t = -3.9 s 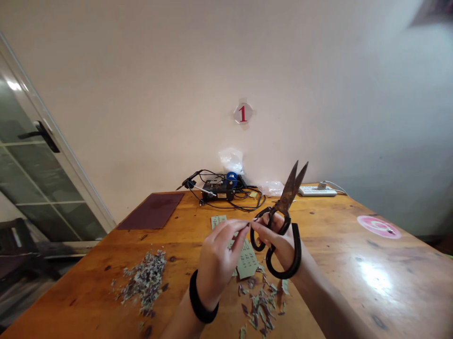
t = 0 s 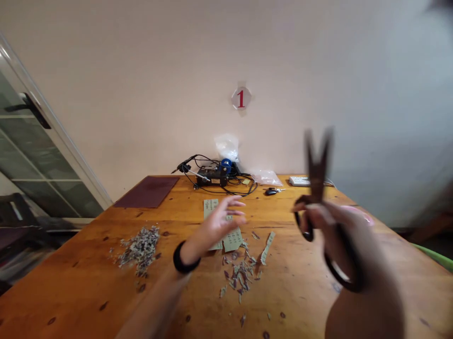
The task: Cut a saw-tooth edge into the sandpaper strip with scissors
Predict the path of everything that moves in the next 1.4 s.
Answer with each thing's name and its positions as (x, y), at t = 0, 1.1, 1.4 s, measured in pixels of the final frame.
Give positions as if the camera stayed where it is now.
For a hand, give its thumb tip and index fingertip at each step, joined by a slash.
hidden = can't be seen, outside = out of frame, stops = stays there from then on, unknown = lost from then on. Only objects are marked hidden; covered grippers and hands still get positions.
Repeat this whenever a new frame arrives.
large black-handled scissors: (317, 198) (217, 169) (194, 162)
right hand: (282, 204)/(284, 221) (237, 207)/(239, 196) (245, 229)/(249, 201)

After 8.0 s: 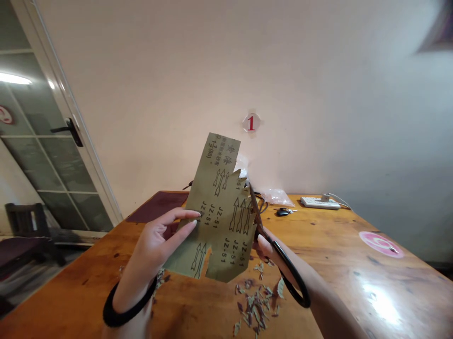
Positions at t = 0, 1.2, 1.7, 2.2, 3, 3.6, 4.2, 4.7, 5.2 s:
large black-handled scissors: (259, 226) (265, 225) (264, 227) (247, 233) (243, 248) (241, 240) (240, 234) (252, 237) (260, 232)
green printed sandpaper sheet: (217, 211) (223, 210) (224, 214) (195, 194) (196, 205) (200, 202) (200, 198) (216, 202) (218, 197)
left hand: (197, 223)/(198, 218) (203, 224)/(205, 221) (204, 224)/(206, 216) (180, 210)/(177, 200) (176, 217)/(175, 205) (183, 217)/(183, 207) (184, 214)/(184, 203) (201, 215)/(200, 207) (206, 214)/(204, 206)
right hand: (250, 234)/(247, 243) (262, 227)/(257, 247) (263, 227)/(260, 248) (248, 251)/(249, 259) (238, 263)/(252, 268) (238, 255)/(253, 264) (239, 247)/(244, 263) (244, 237)/(253, 277) (253, 231)/(257, 265)

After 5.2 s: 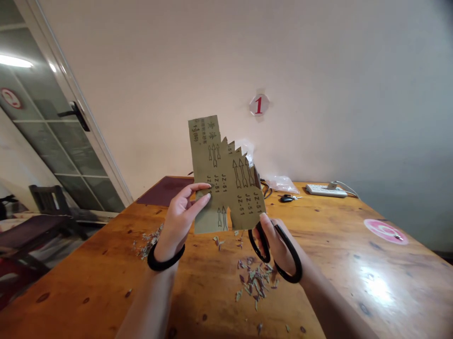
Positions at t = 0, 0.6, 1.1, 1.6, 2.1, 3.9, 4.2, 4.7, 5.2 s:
large black-handled scissors: (263, 213) (263, 212) (255, 209) (249, 211) (248, 214) (251, 221) (252, 217) (245, 215) (243, 214)
green printed sandpaper sheet: (222, 179) (221, 179) (214, 177) (207, 178) (210, 183) (217, 189) (217, 188) (206, 189) (208, 194)
left hand: (210, 194)/(208, 188) (208, 194)/(206, 186) (199, 194)/(197, 185) (190, 194)/(190, 185) (196, 193)/(192, 186) (206, 198)/(204, 191) (205, 196)/(203, 190) stops
right hand: (256, 211)/(258, 242) (255, 212)/(264, 239) (248, 216)/(263, 236) (243, 222)/(260, 237) (246, 221)/(256, 238) (242, 230)/(244, 236) (245, 226)/(249, 234) (236, 221)/(252, 231) (237, 228)/(245, 235)

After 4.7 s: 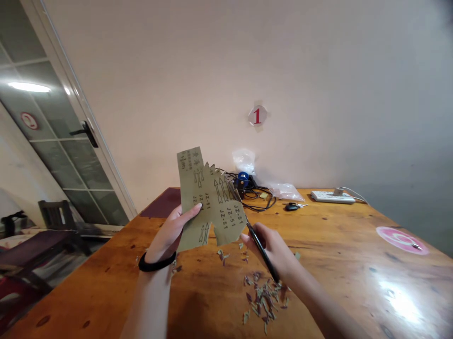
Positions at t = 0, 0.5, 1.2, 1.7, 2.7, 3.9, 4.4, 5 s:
large black-handled scissors: (249, 227) (246, 227) (264, 228) (260, 231) (263, 226) hidden hidden (267, 242)
green printed sandpaper sheet: (208, 202) (210, 207) (229, 210) (220, 208) (221, 205) (247, 216) (210, 201) (228, 235)
left hand: (204, 204)/(207, 202) (205, 207)/(208, 205) (225, 213)/(226, 211) (219, 211)/(218, 206) (220, 210)/(221, 205) (242, 220)/(243, 216) (214, 206)/(213, 202) (231, 237)/(229, 234)
right hand: (240, 234)/(256, 244) (240, 242)/(249, 249) (247, 244)/(251, 261) (257, 247)/(253, 249) (254, 243)/(257, 250) unknown

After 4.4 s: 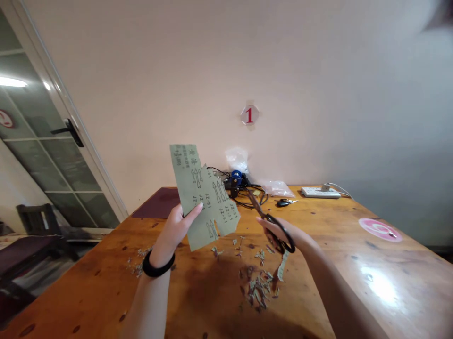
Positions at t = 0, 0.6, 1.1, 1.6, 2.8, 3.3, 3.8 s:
large black-handled scissors: hidden (259, 238) (253, 231) stops
green printed sandpaper sheet: (202, 200) (221, 233) (218, 241) stops
left hand: (206, 204)/(206, 201) (224, 235)/(222, 231) (211, 221)/(212, 197) (210, 277)/(207, 229) (224, 337)/(221, 264) outside/(206, 265) outside/(224, 256)

